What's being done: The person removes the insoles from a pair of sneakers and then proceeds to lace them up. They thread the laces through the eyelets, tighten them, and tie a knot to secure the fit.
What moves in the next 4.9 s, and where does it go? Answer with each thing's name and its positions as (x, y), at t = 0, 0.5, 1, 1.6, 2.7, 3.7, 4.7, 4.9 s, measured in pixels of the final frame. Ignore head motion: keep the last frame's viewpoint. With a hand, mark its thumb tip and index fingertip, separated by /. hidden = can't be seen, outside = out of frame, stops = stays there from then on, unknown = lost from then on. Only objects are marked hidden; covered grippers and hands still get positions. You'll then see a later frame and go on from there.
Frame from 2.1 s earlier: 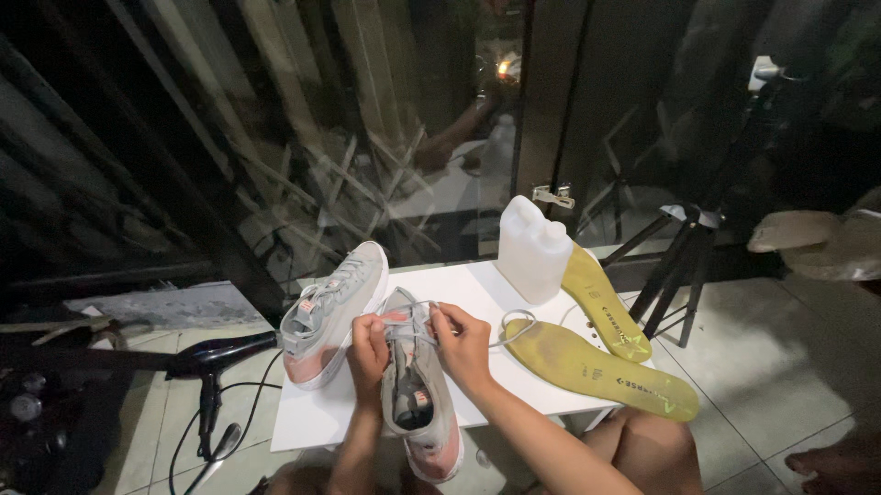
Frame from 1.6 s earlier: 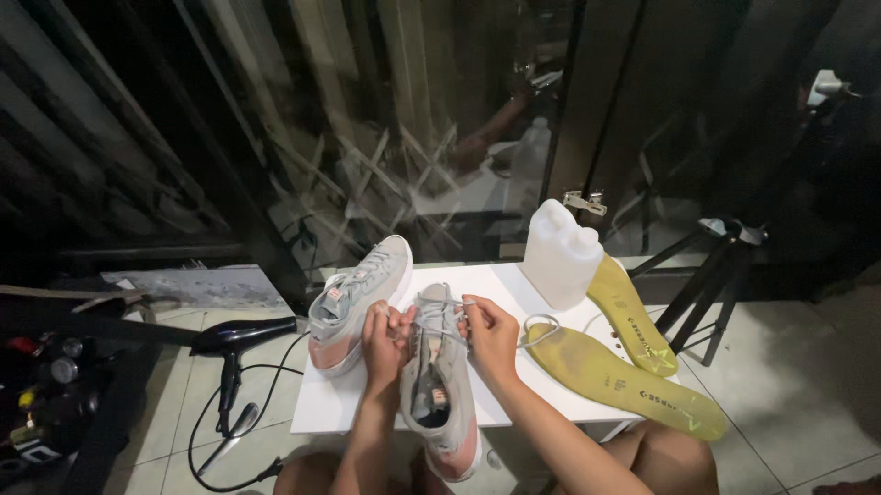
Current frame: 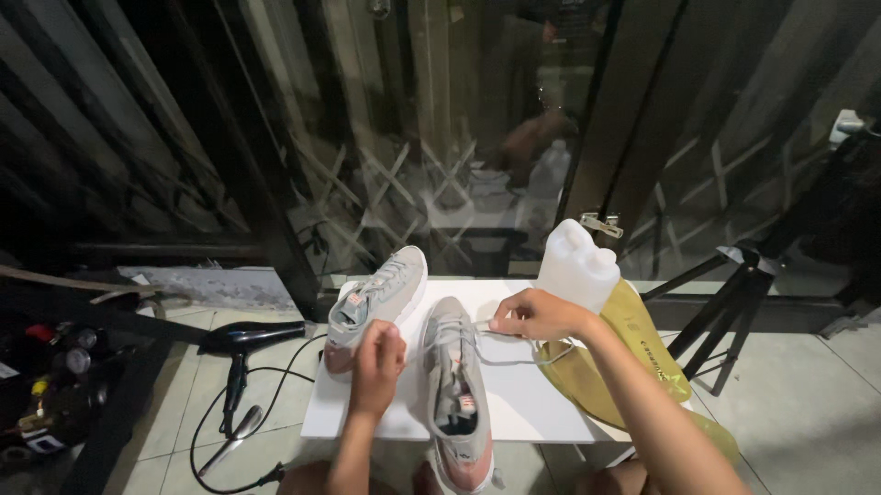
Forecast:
grey and pink sneaker: (456, 393) (456, 393) (456, 393) (456, 393) (456, 393) (458, 391) (492, 336) (495, 337)
grey shoelace: (468, 331) (461, 336) (454, 332) (465, 327) (460, 326) (449, 329) (475, 321) (477, 323)
left hand: (396, 335)/(399, 354) (427, 358)/(431, 358) (383, 346)/(391, 342) (444, 338)/(445, 340) (416, 323)/(421, 322) (392, 329)/(397, 357) (367, 321)/(384, 360) (384, 330)/(391, 365)
right hand: (492, 333)/(505, 342) (488, 341)/(477, 344) (496, 317)/(489, 311) (499, 313)/(491, 307) (497, 329)/(491, 316) (478, 341)/(473, 331) (533, 272)/(502, 265) (537, 280)/(504, 269)

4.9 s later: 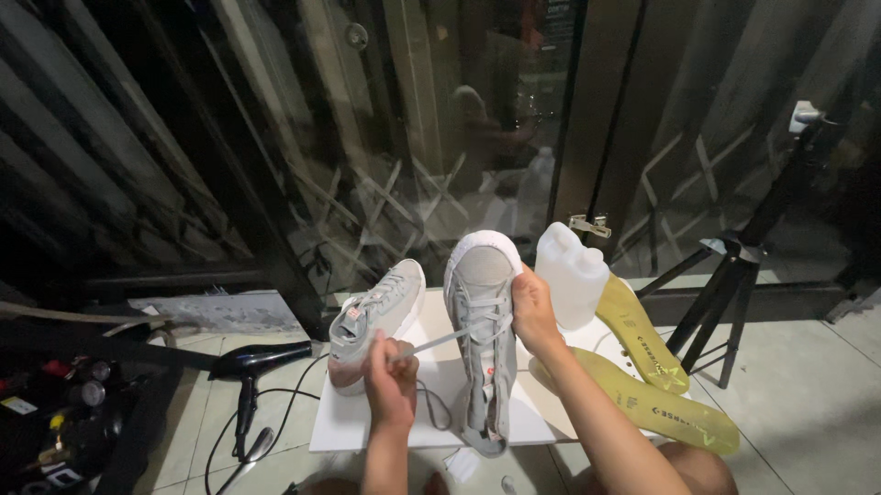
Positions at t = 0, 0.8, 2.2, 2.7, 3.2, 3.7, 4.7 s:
grey and pink sneaker: (483, 338) (479, 347) (475, 346) (465, 346) (470, 343) (478, 335) (456, 339)
grey shoelace: (469, 327) (480, 335) (472, 320) (471, 324) (474, 323) (481, 309) (478, 302)
left hand: (380, 339)/(389, 373) (460, 284)/(455, 256) (472, 335)/(428, 275) (451, 341)/(439, 344) (440, 336)/(442, 357) (449, 326)/(454, 344) (428, 329)/(434, 351)
right hand: (523, 281)/(493, 273) (496, 319)/(497, 274) (493, 352)/(490, 362) (502, 343)/(500, 357) (520, 333)/(515, 349) (517, 328)/(514, 342) (529, 318)/(534, 340)

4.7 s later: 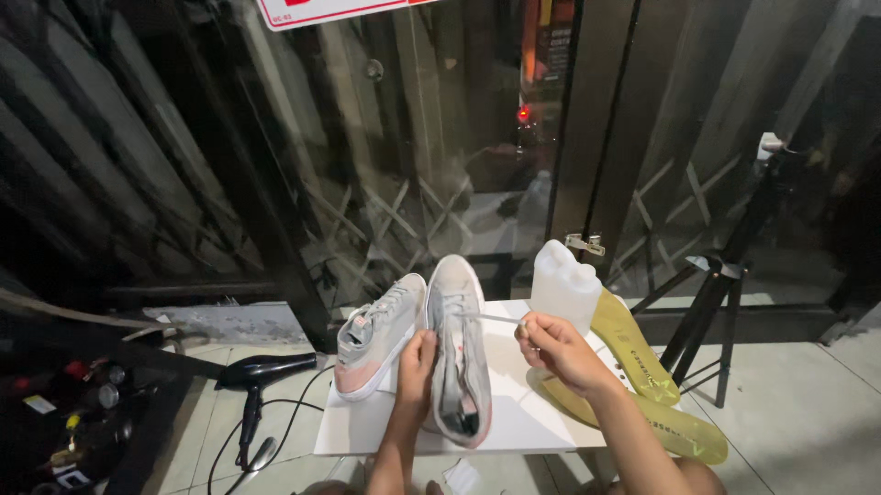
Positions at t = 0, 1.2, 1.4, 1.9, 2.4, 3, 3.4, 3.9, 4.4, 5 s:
grey and pink sneaker: (458, 351) (461, 394) (461, 394) (461, 394) (461, 394) (461, 394) (465, 397) (472, 390) (472, 386) (478, 370)
grey shoelace: (479, 316) (484, 290) (500, 343) (499, 310) (475, 291) (479, 323) (482, 345) (485, 351) (488, 348) (463, 338)
left hand: (432, 341)/(437, 362) (451, 289)/(459, 289) (476, 295)/(489, 292) (486, 319)/(490, 330) (427, 282)/(435, 285) (453, 311)/(448, 311) (467, 358)/(470, 360) (467, 361)/(474, 357) (467, 364)/(466, 366) (426, 318)/(432, 316)
right hand: (526, 330)/(530, 350) (524, 307)/(520, 323) (494, 319)/(493, 333) (512, 316)/(504, 324) (528, 323)/(525, 340) (554, 313)/(545, 313) (492, 356)/(495, 351) (496, 365)/(497, 367) (489, 361)/(491, 364) (490, 366)/(486, 360)

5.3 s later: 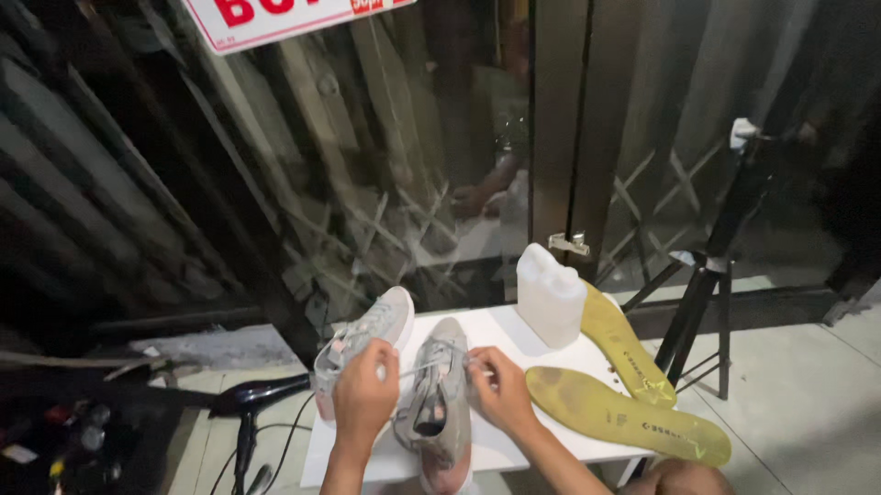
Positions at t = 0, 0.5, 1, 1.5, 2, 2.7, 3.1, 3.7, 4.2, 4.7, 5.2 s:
grey shoelace: (429, 363) (394, 364) (406, 372) (430, 353) (454, 347) (470, 340) (473, 350) (475, 346) (474, 331) (483, 329) (455, 336)
left hand: (393, 364)/(393, 367) (311, 372)/(327, 383) (407, 369)/(413, 365) (446, 376)/(449, 373) (447, 379)/(449, 378) (445, 382)/(444, 367) (442, 381)/(441, 377) (446, 382)/(444, 370) (453, 385)/(453, 381) (447, 358)/(449, 366) (391, 354)/(404, 366)
right hand: (475, 375)/(477, 383) (485, 367)/(486, 377) (461, 362)/(460, 350) (468, 366)/(464, 361) (468, 355)/(462, 343) (489, 349)/(482, 342) (476, 366)/(473, 365) (469, 339)/(474, 360) (471, 331)/(468, 340) (473, 330)/(471, 338) (468, 335)/(464, 348)

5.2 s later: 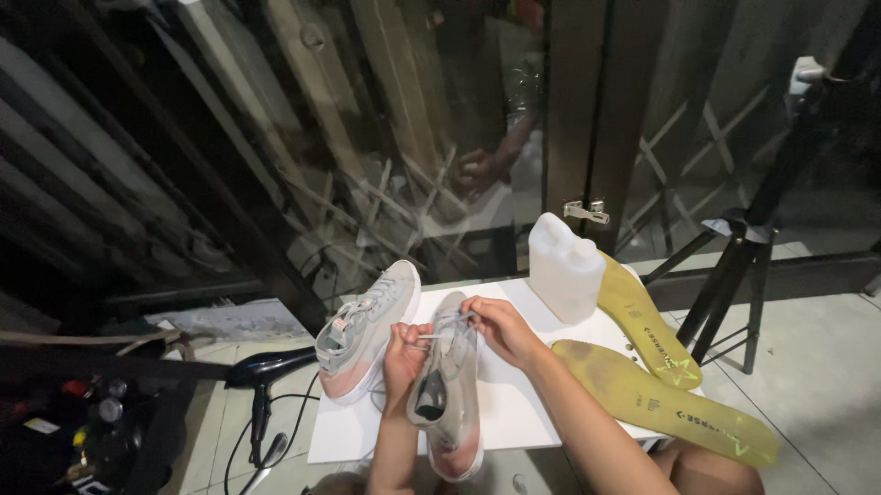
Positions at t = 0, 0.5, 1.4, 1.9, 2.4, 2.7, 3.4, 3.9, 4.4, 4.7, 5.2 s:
grey and pink sneaker: (450, 385) (447, 386) (448, 356) (479, 346) (486, 348) (487, 348) (485, 345) (486, 342) (475, 353) (457, 370) (453, 380)
grey shoelace: (443, 330) (426, 334) (448, 325) (448, 325) (478, 338) (476, 346) (474, 333) (471, 313) (437, 324) (411, 337) (414, 339)
left hand: (393, 331)/(406, 343) (393, 345)/(407, 362) (412, 322)/(415, 298) (449, 342)/(449, 315) (467, 342)/(469, 344) (444, 341)/(452, 368) (490, 369)/(476, 353) (469, 353)/(468, 356) (429, 345)/(436, 347) (419, 343)/(428, 339) (437, 328)/(442, 336)
right hand: (471, 311)/(468, 324) (471, 312)/(469, 330) (479, 306)/(470, 288) (527, 314)/(447, 321) (536, 328)/(452, 323) (534, 322)/(456, 323) (533, 314)/(452, 319) (505, 294)/(479, 332) (469, 325)/(459, 314) (465, 304)/(459, 298) (440, 335)/(436, 335)

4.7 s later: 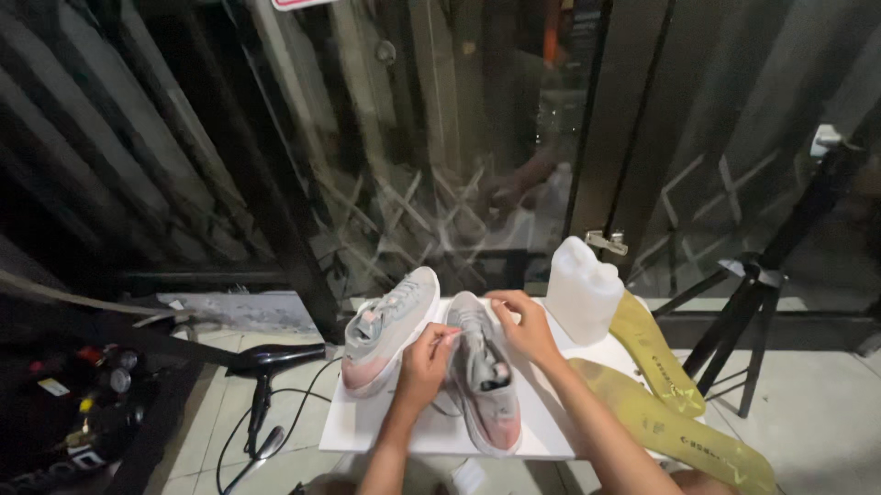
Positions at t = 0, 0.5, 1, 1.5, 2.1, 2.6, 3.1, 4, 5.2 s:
grey and pink sneaker: (482, 374) (483, 380) (483, 380) (483, 380) (483, 380) (483, 380) (467, 346) (483, 359) (487, 354)
grey shoelace: (465, 329) (470, 330) (464, 320) (455, 334) (509, 295) (453, 329) (495, 333) (505, 351) (490, 335)
left hand: (449, 344)/(457, 342) (467, 332)/(470, 341) (446, 327)/(451, 336) (446, 323)/(452, 324) (437, 341)/(444, 344) (468, 328)/(471, 321) (447, 381)/(436, 382) (480, 379)/(481, 367) (475, 360)/(475, 353)
right hand: (494, 314)/(488, 308) (472, 339)/(468, 338) (486, 327)/(476, 319) (493, 315)/(480, 292) (592, 242)/(581, 249) (470, 330)/(472, 336) (506, 308)/(497, 309) (513, 342)/(502, 336) (489, 357)/(496, 342)

